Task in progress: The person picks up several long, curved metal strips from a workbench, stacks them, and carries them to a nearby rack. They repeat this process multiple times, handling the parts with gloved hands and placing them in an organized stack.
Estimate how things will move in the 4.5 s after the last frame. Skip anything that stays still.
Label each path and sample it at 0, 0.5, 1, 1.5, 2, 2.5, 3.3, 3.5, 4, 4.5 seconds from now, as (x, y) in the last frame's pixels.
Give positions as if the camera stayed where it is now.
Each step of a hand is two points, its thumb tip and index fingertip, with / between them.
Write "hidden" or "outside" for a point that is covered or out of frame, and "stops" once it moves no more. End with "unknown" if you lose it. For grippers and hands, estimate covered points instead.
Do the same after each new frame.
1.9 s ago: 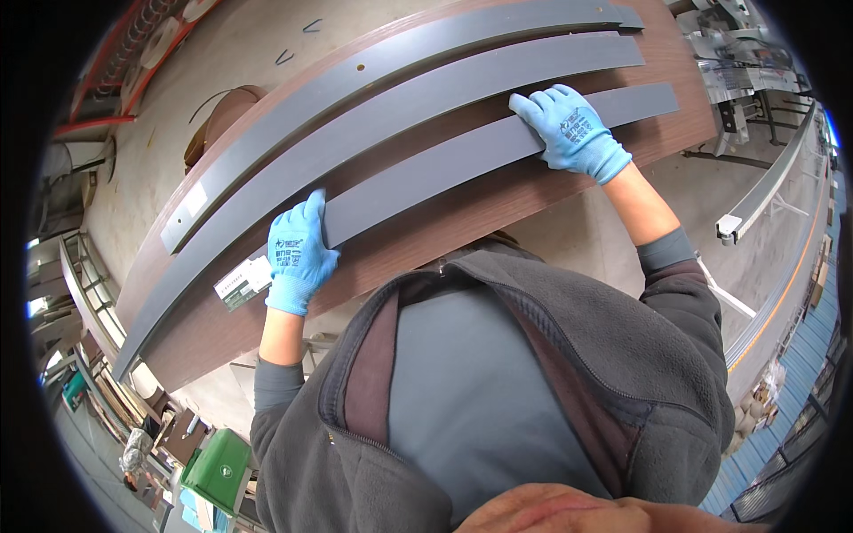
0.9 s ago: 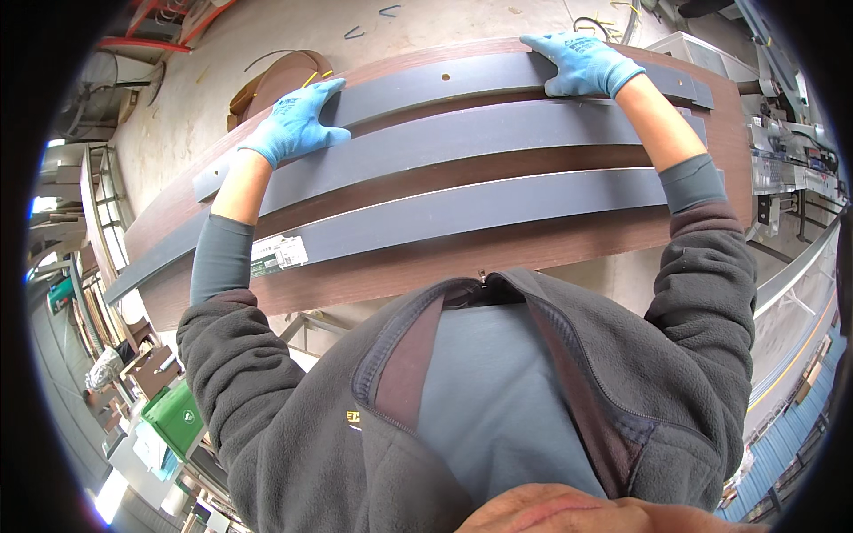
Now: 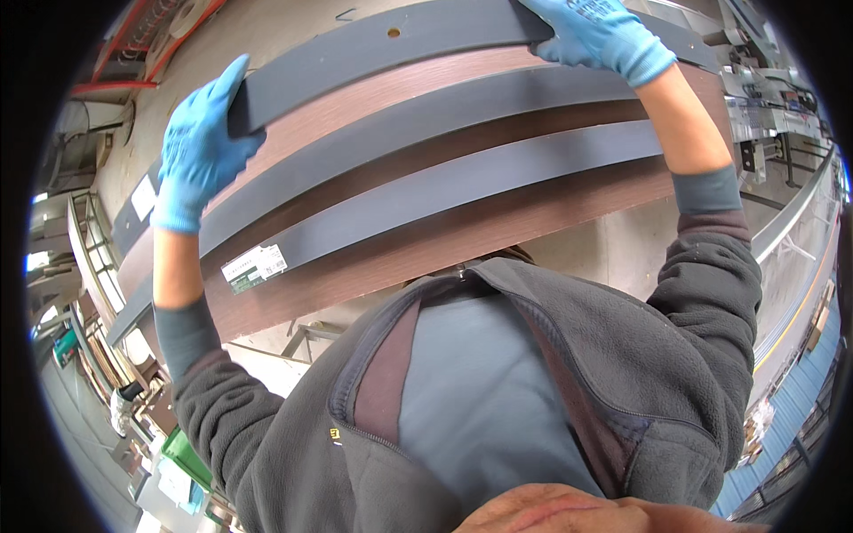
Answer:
grey strip with drilled holes and white label: (395, 35) (440, 191) (434, 184) (440, 190) stops
extra-long plain grey strip: (393, 125) (393, 125) (393, 125) (393, 125) (311, 167) (290, 182) (266, 127) stops
left hand: (247, 127)/(249, 53) (318, 262)/(313, 193) (328, 245)/(314, 183) (330, 248)/(299, 186) (200, 262)/(189, 212) (196, 267)/(173, 223) (178, 235)/(162, 194) (177, 235)/(161, 194) (178, 239)/(161, 197) (177, 239)/(156, 199)
right hand: (540, 43)/outside (557, 180)/(531, 127) (597, 185)/(616, 184) (563, 187)/(564, 200) (474, 119)/(420, 72) (485, 111)/(420, 74) (446, 46)/(381, 19) (445, 47)/(383, 21) (440, 57)/(385, 29) (429, 65)/(375, 33)

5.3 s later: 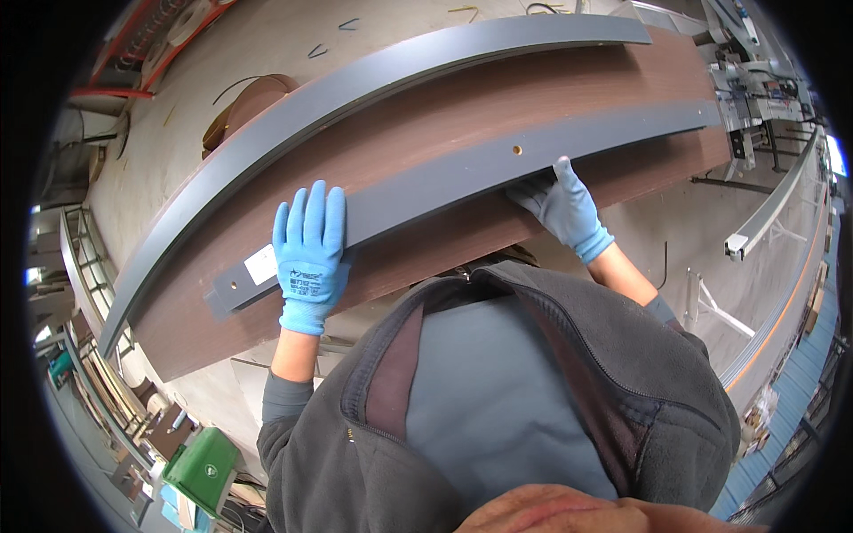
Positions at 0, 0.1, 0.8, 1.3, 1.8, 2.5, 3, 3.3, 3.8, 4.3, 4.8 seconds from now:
grey strip with drilled holes and white label: (516, 152) (512, 144) (461, 77) (436, 69) (541, 19) (541, 19) hidden hidden hidden hidden hidden
left hand: (343, 245)/(335, 187) (334, 236)/(332, 179) (312, 185)/(299, 126) (307, 183)/(297, 121) (583, 208)/(609, 136) (697, 276)/(679, 288) (751, 285)/(747, 279) (764, 260)/(778, 253) (757, 235)/(772, 223) (787, 238)/(787, 235) (757, 194)/(752, 194)
right hand: (564, 156)/(528, 150) (558, 148)/(525, 141) (511, 82)/(497, 76) (523, 135)/(503, 137) (607, 213)/(590, 205) (702, 301)/(702, 290) (602, 374)/(592, 373) (626, 342)/(618, 344) (718, 305)/(712, 307) (736, 280)/(730, 279) (757, 259)/(752, 261)

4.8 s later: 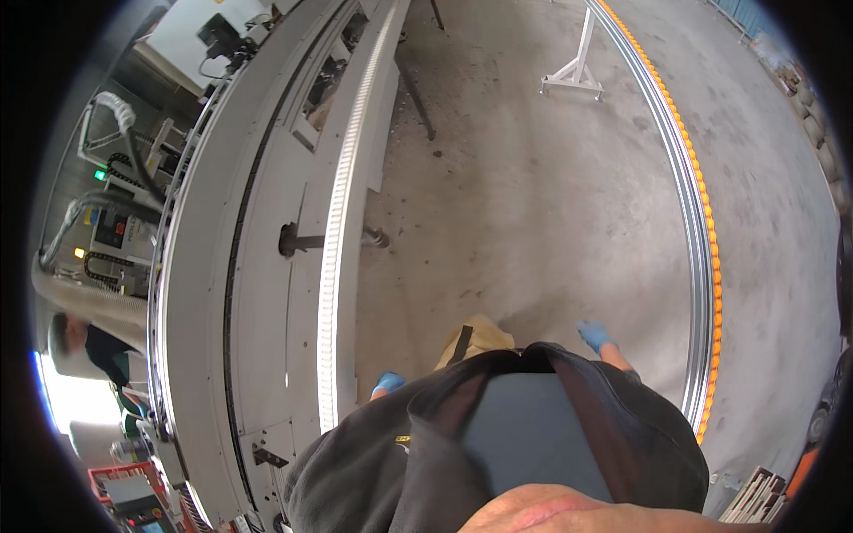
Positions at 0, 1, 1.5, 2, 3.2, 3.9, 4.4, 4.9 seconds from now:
left hand: (404, 378)/(404, 386) (475, 97)/(472, 108) (462, 47)/(458, 56) (467, 10)/(466, 14) outside outside outside outside
right hand: (575, 324)/(580, 327) (592, 112)/(595, 120) (554, 58)/(558, 65) (543, 16)/(547, 21) outside outside outside outside

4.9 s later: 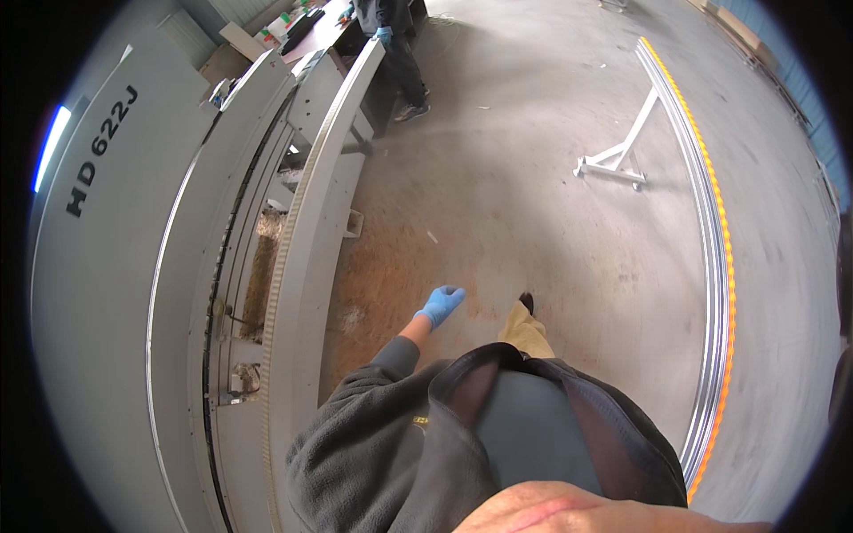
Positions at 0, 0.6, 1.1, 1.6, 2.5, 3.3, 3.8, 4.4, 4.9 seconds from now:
left hand: (463, 294)/(458, 295) (449, 232)/(447, 247) (475, 85)/(472, 94) (465, 78)/(465, 87) (454, 28)/(450, 36) outside outside (361, 1)/(354, 3) outside/(357, 2)
right hand: (574, 382)/(578, 386) (575, 174)/(576, 181) (585, 148)/(587, 157) (551, 55)/(555, 61) (523, 25)/(527, 29) outside outside outside (320, 13)/(302, 16)

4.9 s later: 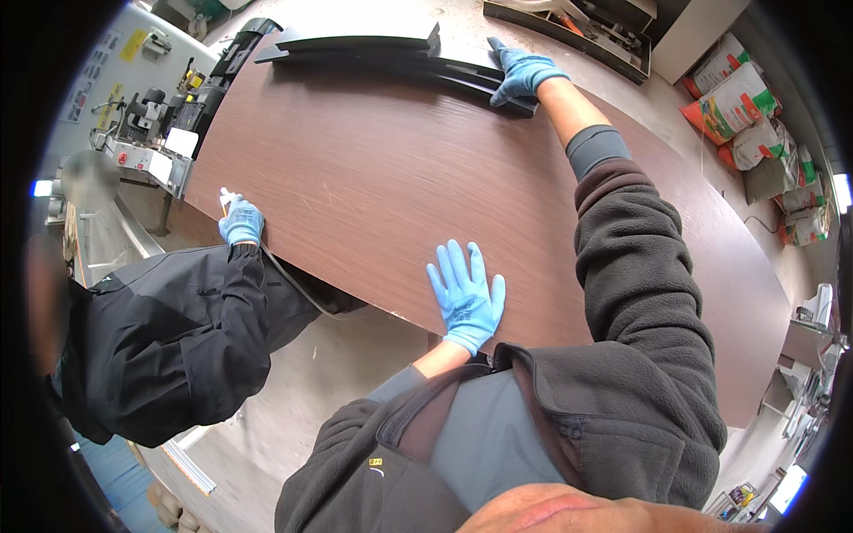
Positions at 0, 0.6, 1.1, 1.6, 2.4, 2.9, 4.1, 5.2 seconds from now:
stack of medium grey strips: (400, 64) (395, 65) (432, 98) (535, 245) (575, 326) stops
short grey strip with holes and labels: (360, 40) (354, 39) (390, 66) (533, 217) (564, 279) (605, 334) (650, 380) (597, 257)
left hand: (499, 279)/(470, 246) (500, 282)/(473, 247) (500, 276)/(472, 242) (504, 262)/(470, 233) (501, 270)/(464, 241) (508, 285)/(540, 256) (570, 359)/(574, 300) (532, 256)/(574, 203)
right hand: (496, 98)/(491, 34) (504, 93)/(479, 49) (532, 161)/(523, 112) (620, 339)/(631, 291) (595, 308)/(612, 277) (651, 383)/(612, 365) (716, 341)/(692, 326) (676, 321)/(628, 307)

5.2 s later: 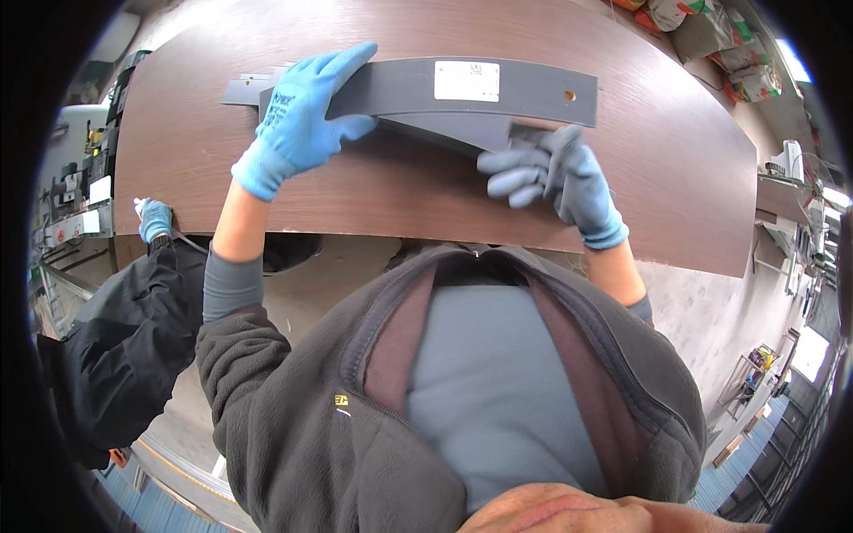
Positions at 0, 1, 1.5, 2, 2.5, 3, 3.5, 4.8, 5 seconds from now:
stack of medium grey strips: (446, 129) (402, 124) (391, 128) (395, 133) (389, 135) (388, 142) (386, 147) (411, 144) (412, 143)
short grey strip with holes and labels: (433, 87) (399, 107) (366, 175) (366, 179) (369, 184) (368, 217) (371, 186) (396, 186) (398, 186)
left hand: (365, 116)/(375, 45) (366, 157)/(387, 143) (366, 164)/(393, 153) (332, 206)/(359, 201) (351, 196)/(373, 195) (366, 190)/(374, 192) (350, 170)/(382, 168) (363, 192)/(385, 116) (362, 191)/(386, 116)
right hand: (563, 121)/(505, 131) (408, 133)/(402, 118) (390, 189)/(388, 126) (389, 197)/(382, 129) (377, 166)/(399, 126) (377, 145)/(403, 115) (359, 171)/(381, 109) (449, 191)/(409, 131) (450, 188)/(406, 132)

